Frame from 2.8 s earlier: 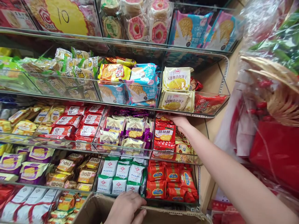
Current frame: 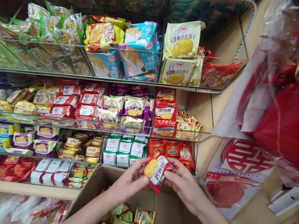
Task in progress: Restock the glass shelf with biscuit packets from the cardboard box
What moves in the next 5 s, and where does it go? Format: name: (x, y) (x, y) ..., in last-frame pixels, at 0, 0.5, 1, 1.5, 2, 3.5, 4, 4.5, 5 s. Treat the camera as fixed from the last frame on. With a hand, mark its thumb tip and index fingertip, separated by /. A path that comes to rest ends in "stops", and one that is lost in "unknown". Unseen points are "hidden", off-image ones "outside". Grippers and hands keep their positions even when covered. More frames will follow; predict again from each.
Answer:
red walnut biscuit packet: (157, 170) (155, 170) (193, 100) (176, 98) (167, 96) stops
red walnut biscuit packet: hidden hidden hidden hidden hidden hidden outside (171, 221) (177, 160)
left hand: (149, 174)/(152, 161) (151, 177)/(151, 169) (158, 148)/(167, 132) (173, 130)/(169, 115) (175, 130)/(168, 119) (178, 130)/(173, 115) (177, 129)/(173, 120) (170, 122)/(170, 118) (175, 162)/(170, 148)
right hand: (165, 172)/(162, 160) (159, 179)/(156, 168) (196, 107)/(203, 95) (182, 93)/(185, 94) (167, 100)/(173, 94) (188, 119)/(187, 117) outside outside (188, 165)/(181, 151)

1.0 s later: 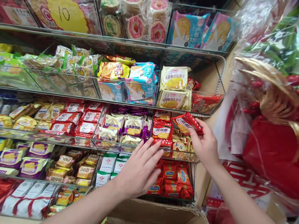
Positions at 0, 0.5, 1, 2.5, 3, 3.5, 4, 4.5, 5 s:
red walnut biscuit packet: (187, 124) (173, 120) (164, 117) stops
red walnut biscuit packet: hidden hidden hidden hidden outside outside (175, 184) (185, 161) (166, 129)
left hand: (156, 170)/(164, 153) (170, 151)/(166, 135) (172, 151)/(165, 139) (175, 151)/(171, 136) (174, 150)/(171, 140) (168, 142)/(167, 138) (172, 187)/(168, 170) (169, 184)/(168, 167) (167, 160)/(167, 145)
right hand: (190, 130)/(196, 119) (178, 116)/(180, 116) (165, 120)/(170, 115) (184, 141)/(182, 138) outside outside (185, 190)/(178, 173) (190, 165)/(190, 155) (170, 129)/(172, 125)

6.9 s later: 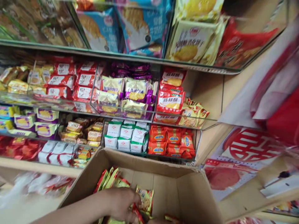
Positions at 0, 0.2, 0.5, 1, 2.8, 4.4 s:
yellow biscuit packet with red edges: (137, 213) (143, 197) (156, 179) (167, 164) hidden (188, 87)
left hand: outside/(141, 205) (141, 215)/(148, 190) (155, 181)/(153, 163) (156, 163)/(157, 142) (143, 137)/(153, 127) (143, 141)/(149, 137)

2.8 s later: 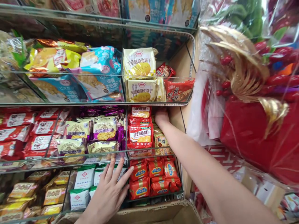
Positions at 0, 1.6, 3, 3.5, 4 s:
yellow biscuit packet with red edges: hidden outside (159, 120) hidden hidden
left hand: (124, 183)/(133, 168) (122, 191)/(130, 183) (129, 202)/(135, 188) (129, 201)/(135, 190) (131, 200)/(136, 197)
right hand: (156, 115)/(158, 112) outside (167, 122)/(165, 118) unknown

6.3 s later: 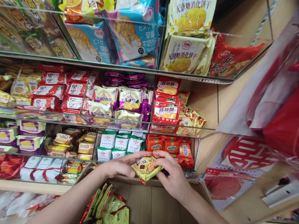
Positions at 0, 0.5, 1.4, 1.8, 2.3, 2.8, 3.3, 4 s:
yellow biscuit packet with red edges: (147, 168) (147, 173) (181, 95) (179, 99) (176, 100) (180, 100) (185, 99) (185, 99)
left hand: (139, 176)/(153, 156) (142, 173)/(150, 151) (143, 170)/(150, 161) (143, 170)/(149, 161) (144, 171)/(149, 161) (144, 169)/(150, 160) (147, 172)/(152, 162) (149, 179)/(153, 167)
right hand: (160, 169)/(152, 166) (153, 169)/(151, 163) (184, 98)/(189, 93) (179, 97)/(180, 95) (179, 99)/(174, 93) unknown

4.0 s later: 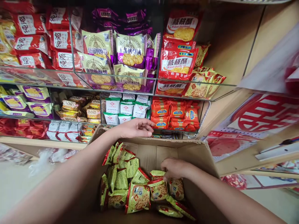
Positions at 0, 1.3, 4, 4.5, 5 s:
yellow biscuit packet with red edges: (159, 174) (228, 69) (199, 48) stops
left hand: (152, 136)/(156, 128) (150, 119)/(151, 117) (149, 126)/(153, 131) (150, 128)/(154, 131) (152, 121)/(157, 128)
right hand: (165, 180)/(165, 175) (224, 81)/(229, 62) unknown

